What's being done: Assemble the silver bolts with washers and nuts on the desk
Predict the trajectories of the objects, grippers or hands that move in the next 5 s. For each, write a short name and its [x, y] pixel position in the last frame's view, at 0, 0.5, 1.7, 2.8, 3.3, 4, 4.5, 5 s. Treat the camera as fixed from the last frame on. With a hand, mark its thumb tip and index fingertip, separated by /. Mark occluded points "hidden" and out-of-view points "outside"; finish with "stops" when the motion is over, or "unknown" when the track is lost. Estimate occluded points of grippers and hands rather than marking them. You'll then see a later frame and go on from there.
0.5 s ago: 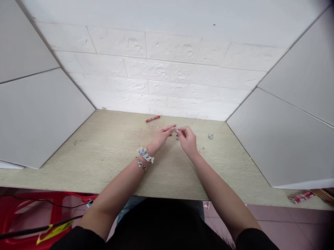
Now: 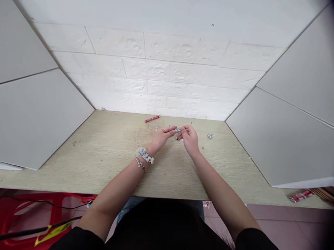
right hand: [181, 127]/[181, 129] [177, 129]/[177, 127] [180, 130]/[176, 128] [182, 127]/[181, 140] [177, 131]/[176, 129] [179, 129]/[179, 133] [179, 130]/[178, 132] [184, 126]/[181, 126]

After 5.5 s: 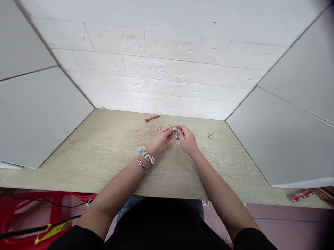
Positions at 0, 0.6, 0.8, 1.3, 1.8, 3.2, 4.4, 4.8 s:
right hand: [178, 130]/[174, 127] [180, 128]/[183, 140] [181, 128]/[180, 136] [177, 131]/[173, 128] [181, 127]/[180, 136] [181, 127]/[182, 137] [186, 124]/[184, 138] [179, 129]/[178, 126]

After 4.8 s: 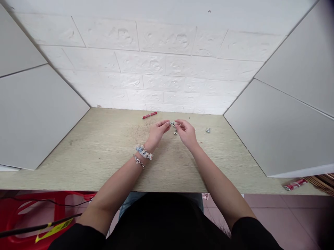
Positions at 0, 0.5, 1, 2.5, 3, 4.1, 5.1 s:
right hand: [176, 124]/[175, 122] [178, 123]/[177, 130] [177, 124]/[176, 126] [174, 126]/[175, 130] [174, 127]/[173, 124] stops

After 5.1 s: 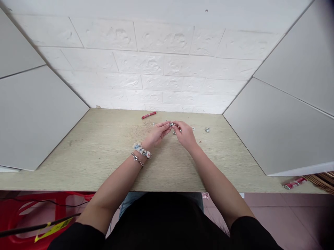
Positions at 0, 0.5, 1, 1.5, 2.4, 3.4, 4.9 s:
right hand: [174, 126]/[172, 126] [174, 126]/[172, 126] [175, 126]/[172, 124] [176, 124]/[178, 133] [175, 126]/[172, 124] [174, 127]/[172, 127] [174, 127]/[172, 128]

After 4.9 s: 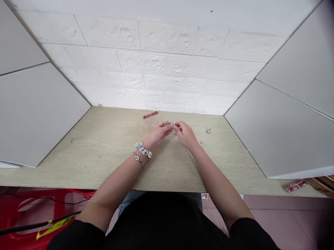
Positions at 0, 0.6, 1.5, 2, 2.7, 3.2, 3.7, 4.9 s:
right hand: [175, 127]/[174, 128] [175, 128]/[174, 126] [177, 125]/[179, 131] [176, 128]/[175, 127] [177, 124]/[178, 134] [176, 127]/[173, 125] [176, 126]/[175, 128] [175, 127]/[174, 128]

